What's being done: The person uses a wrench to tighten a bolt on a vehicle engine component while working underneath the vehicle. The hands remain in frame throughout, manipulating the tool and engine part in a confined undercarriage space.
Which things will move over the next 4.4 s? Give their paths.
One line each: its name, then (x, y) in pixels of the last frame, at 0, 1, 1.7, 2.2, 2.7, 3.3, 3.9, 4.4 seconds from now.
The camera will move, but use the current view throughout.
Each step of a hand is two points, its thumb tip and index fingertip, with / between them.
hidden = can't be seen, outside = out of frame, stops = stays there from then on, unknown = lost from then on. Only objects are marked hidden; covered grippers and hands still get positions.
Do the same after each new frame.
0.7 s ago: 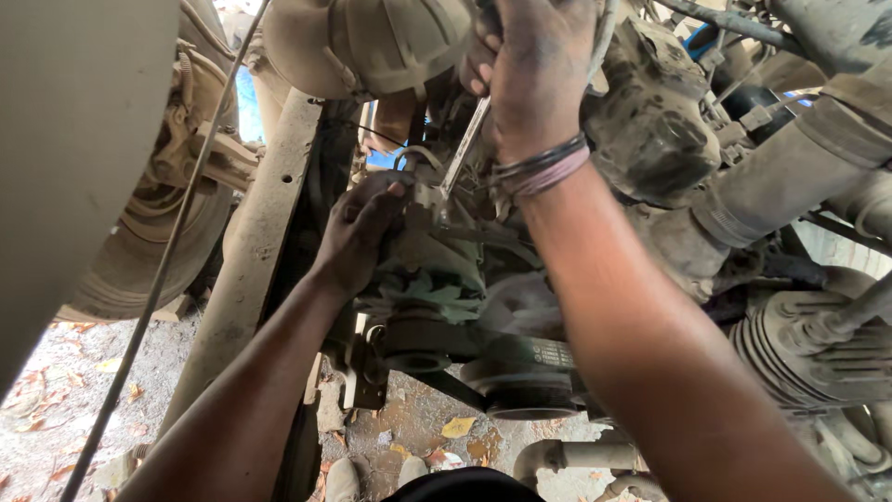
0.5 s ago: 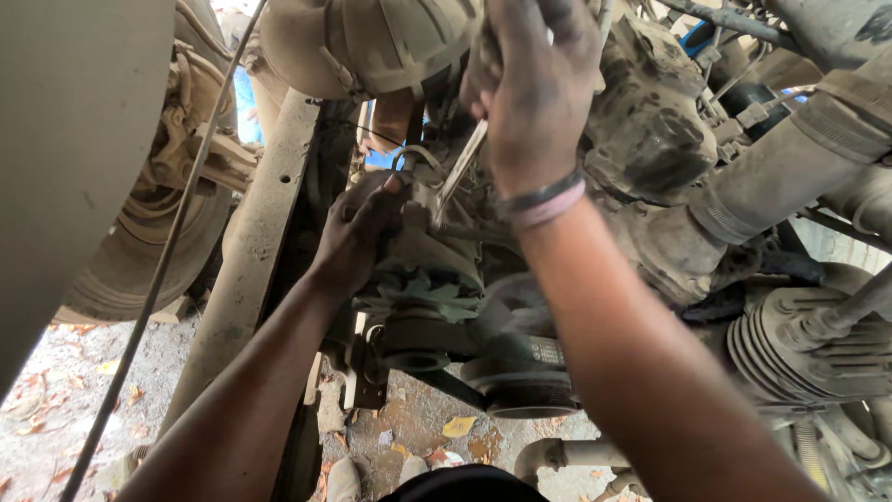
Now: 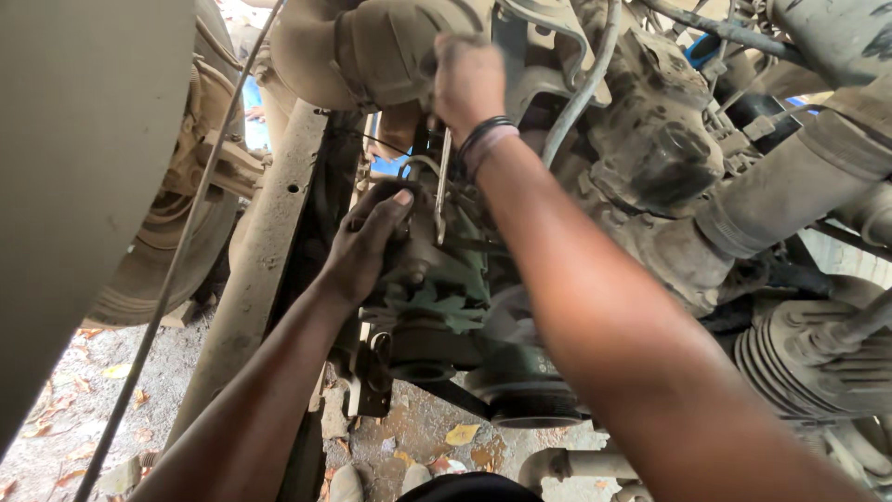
silver metal wrench: (445, 165) (477, 178) (439, 165) (467, 158) (464, 179) (463, 146) (466, 182) (440, 161)
left hand: (398, 201)/(415, 201) (397, 200)/(407, 205) (392, 190)/(397, 202) (395, 196)/(404, 214) (399, 210)/(408, 206) (395, 205)/(411, 201) (390, 200)/(396, 211) (397, 204)/(403, 218)
right hand: (436, 52)/(430, 78) (541, 21)/(519, 72) (433, 71)/(437, 86) (509, 2)/(500, 38) (508, 45)/(493, 44) (456, 38)/(451, 55) (520, 51)/(505, 88) (443, 55)/(436, 74)

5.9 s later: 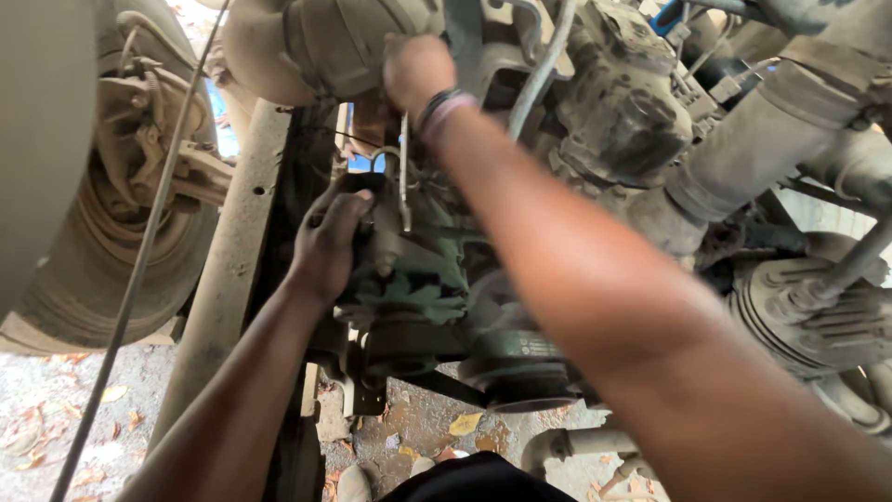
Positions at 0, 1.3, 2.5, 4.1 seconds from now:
right hand: (390, 36)/(390, 60) (404, 30)/(403, 43) (400, 20)/(398, 54) (424, 82)/(431, 92)

